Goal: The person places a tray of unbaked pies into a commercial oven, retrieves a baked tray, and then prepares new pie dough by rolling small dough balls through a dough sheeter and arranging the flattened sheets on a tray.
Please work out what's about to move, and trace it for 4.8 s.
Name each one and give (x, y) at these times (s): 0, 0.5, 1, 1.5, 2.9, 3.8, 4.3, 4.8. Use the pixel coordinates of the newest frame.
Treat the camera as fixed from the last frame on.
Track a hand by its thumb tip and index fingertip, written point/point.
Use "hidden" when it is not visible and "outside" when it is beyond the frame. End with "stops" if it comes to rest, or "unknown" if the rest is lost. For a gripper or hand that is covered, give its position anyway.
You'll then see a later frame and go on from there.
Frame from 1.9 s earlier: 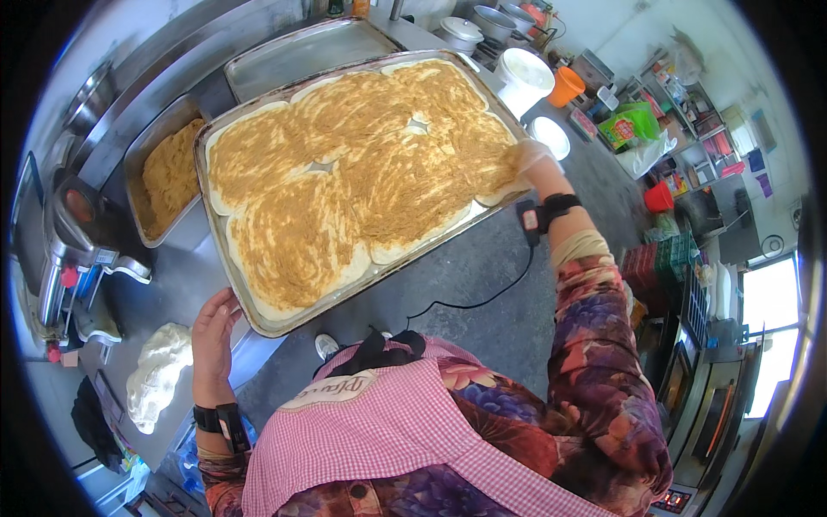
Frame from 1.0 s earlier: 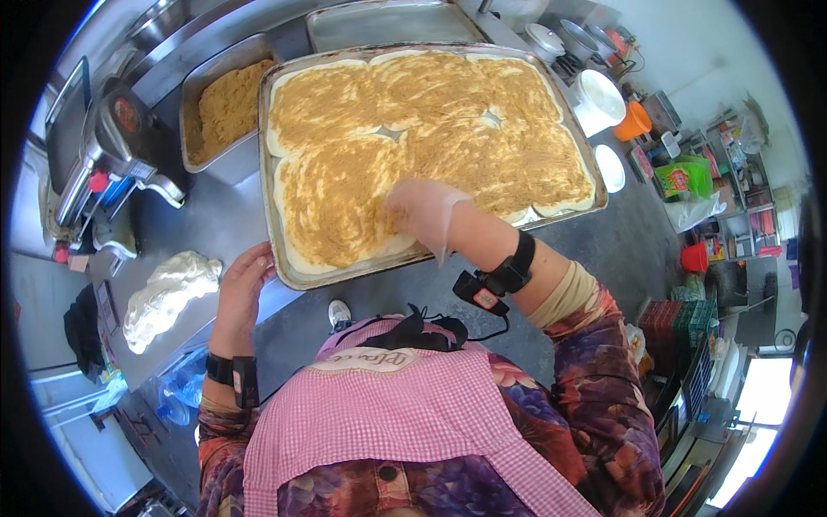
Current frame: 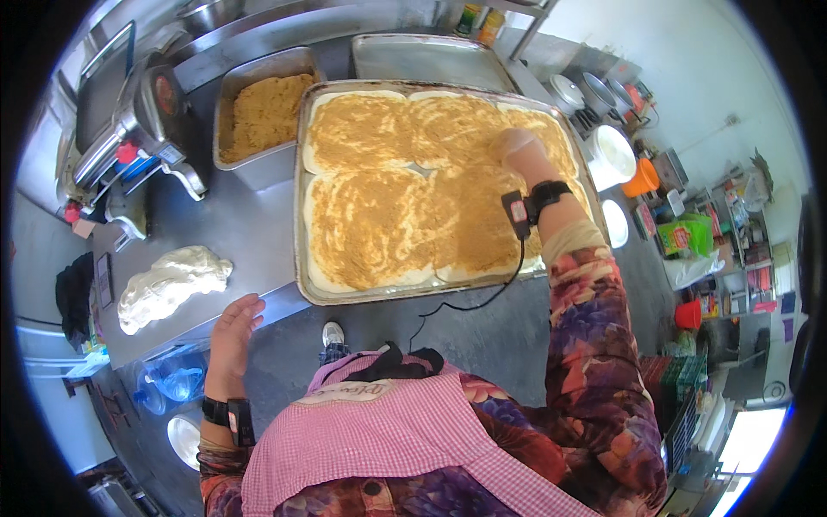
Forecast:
left hand: (247, 308)/(254, 297) (236, 268)/(247, 258) (185, 234)/(197, 226) (175, 237)/(187, 230) (296, 239)/(317, 236) (388, 238)/(411, 236) (327, 192)/(350, 189) (313, 297)/(313, 287)
right hand: (495, 151)/(500, 148) (335, 95)/(331, 118) (220, 101)/(221, 110) (203, 162)/(205, 161) (542, 390)/(535, 378) unknown

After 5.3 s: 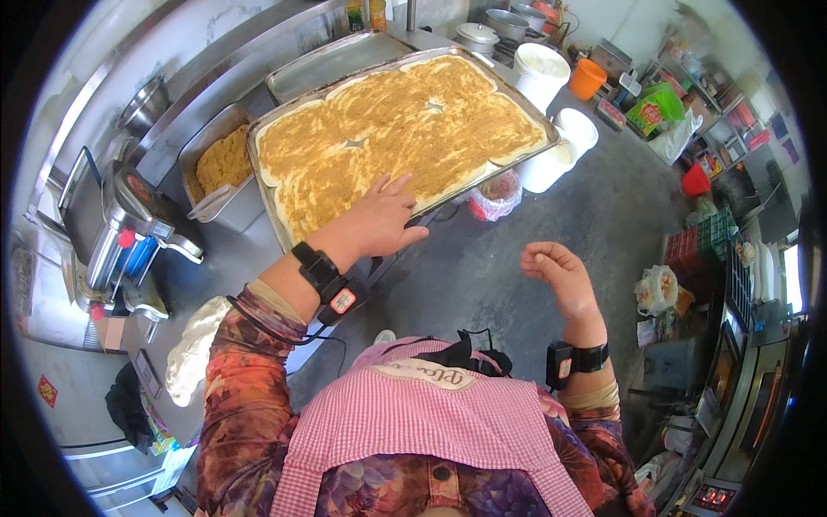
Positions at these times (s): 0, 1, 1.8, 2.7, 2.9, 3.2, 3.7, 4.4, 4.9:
metal baking tray of paste-covered flat pies: (394, 145) (394, 145) (391, 157) (394, 162) (394, 162) (395, 160) (400, 160) (402, 160) (396, 182)
left hand: (424, 233)/(403, 218) (228, 324)/(226, 320) (282, 232)/(287, 223) (286, 229)/(286, 224) (287, 228)/(287, 223) (286, 228)/(286, 224) (288, 230)/(290, 223) (287, 237)/(289, 227) (266, 237)/(283, 221)
right hand: (538, 257)/(528, 249) (475, 193)/(471, 189) (441, 118)/(425, 112) (533, 102)/(522, 101) (543, 115)/(531, 115) (556, 134)/(543, 133) (543, 150)/(530, 142) (511, 160)/(514, 163) (491, 216)/(492, 208)

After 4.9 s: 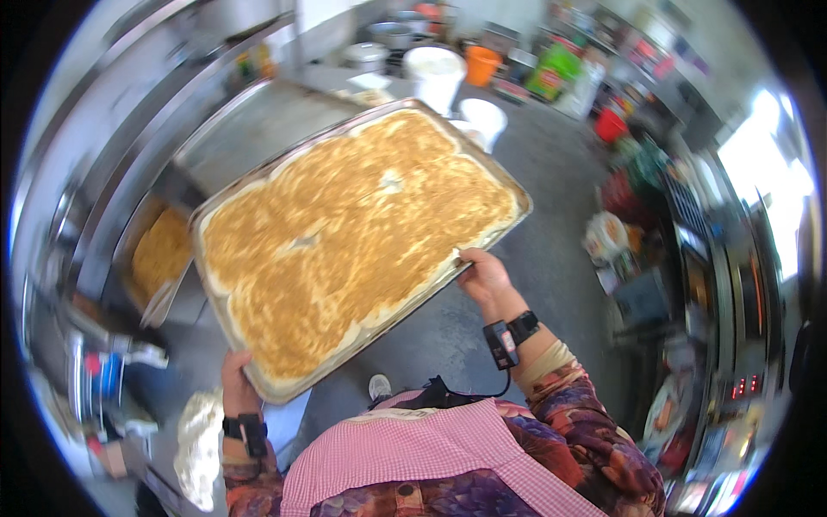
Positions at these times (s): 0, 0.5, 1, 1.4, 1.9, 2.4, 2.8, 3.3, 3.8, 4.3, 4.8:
metal baking tray of paste-covered flat pies: (351, 243) (653, 303) (717, 316) (744, 319) (755, 306) (757, 268) (756, 258) (760, 262) (760, 275) stops
oven door with orange handle: (749, 308) (749, 308) (749, 308) (749, 308) (749, 308) (749, 308) (755, 288) (748, 300) (740, 303) stops
left hand: (255, 360)/(261, 332) (589, 330)/(582, 310) (699, 274)/(692, 277) (738, 281)/(733, 287) (752, 287)/(747, 289) (751, 261)/(747, 259) (754, 258)/(748, 255) (756, 257)/(751, 254) (753, 265)/(749, 259) (754, 266)/(752, 265) (752, 268)/(749, 266)
right hand: (469, 254)/(466, 244) (668, 325)/(667, 319) (719, 350)/(719, 348) (736, 363)/(736, 363) (752, 336)/(751, 334) (759, 310)/(756, 309) (763, 311)/(761, 310) (748, 312)/(748, 312) (741, 327)/(738, 325) (751, 365)/(749, 363) (753, 360)/(752, 360)

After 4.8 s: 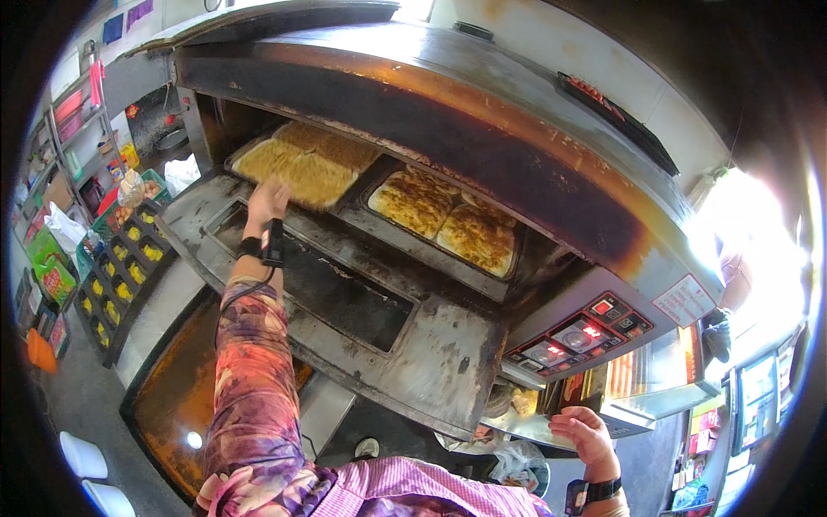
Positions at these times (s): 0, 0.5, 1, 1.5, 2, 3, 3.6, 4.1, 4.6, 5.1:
metal baking tray of paste-covered flat pies: (304, 162) (338, 158) (338, 158) hidden hidden hidden hidden hidden hidden hidden
oven door with orange handle: (329, 300) (329, 300) (331, 261) (349, 202) (358, 224) (358, 224) hidden hidden hidden hidden
left hand: (274, 174)/(274, 177) (357, 402)/(371, 399) (361, 341)/(368, 345) (426, 221)/(433, 230) (337, 488)/(357, 484) unknown
right hand: (571, 420)/(567, 412) (611, 412)/(606, 404) (802, 257)/(802, 238) unknown

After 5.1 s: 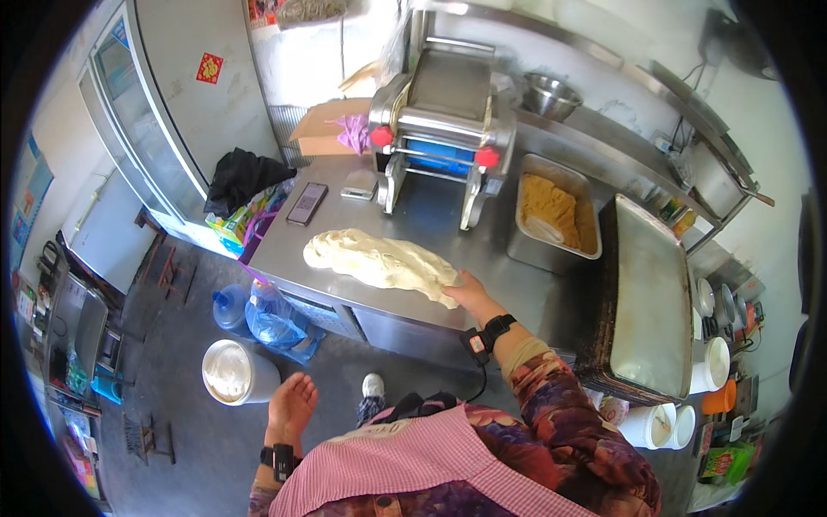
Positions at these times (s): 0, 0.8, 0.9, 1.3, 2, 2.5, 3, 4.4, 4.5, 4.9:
large lump of white dough: (382, 262) (388, 262) (387, 259) (396, 253) (403, 267) (485, 258) (494, 276) (510, 300) stops
left hand: (291, 368)/(297, 367) (347, 239)/(334, 219) (345, 233)/(334, 219) (347, 219)/(340, 211) (363, 251)/(359, 228) (438, 224)/(435, 214) (468, 271)/(467, 244) (263, 454)/(257, 446) (241, 467)/(236, 460) (148, 477)/(146, 469)
right hand: (442, 289)/(450, 271) (433, 270)/(436, 258) (429, 265)/(428, 254) (463, 260)/(459, 249) (455, 273)/(452, 250) (552, 266)/(556, 260) (523, 295)/(529, 270) (573, 263)/(570, 254) (541, 260)/(543, 255) (282, 237)/(276, 240)

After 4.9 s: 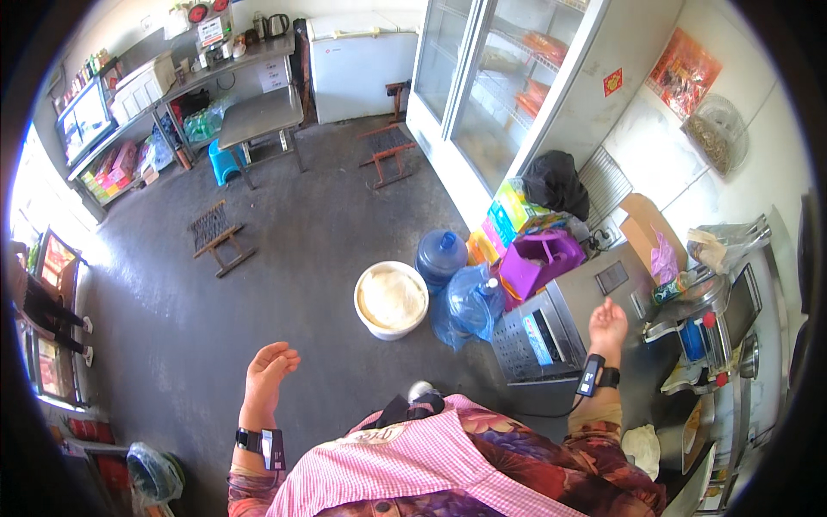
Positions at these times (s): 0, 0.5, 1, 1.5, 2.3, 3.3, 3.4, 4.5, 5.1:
glass refrigerator door: (442, 58) (442, 58) (442, 58) (442, 58) (462, 32) (351, 25) (351, 25) (424, 43) (453, 43)
white plastic tub of dough balls: hidden hidden (474, 49) (474, 49) (474, 49) (484, 54) (483, 52) (398, 98) (404, 120)
left hand: (283, 358)/(285, 346) (186, 276)/(192, 271) (228, 133)/(234, 134) (363, 57)/(369, 61) (464, 30)/(465, 34) (344, 22)/(349, 24) (345, 23)/(350, 25) (400, 23)/(407, 28) (478, 39)/(472, 35)
right hand: (615, 305)/(613, 303) (481, 167)/(474, 163) (413, 123)/(408, 119) (463, 108)/(464, 107) (450, 59)/(452, 61) (464, 55)/(469, 60) (463, 53)/(468, 58) (410, 104)/(413, 105) (376, 128)/(388, 146)

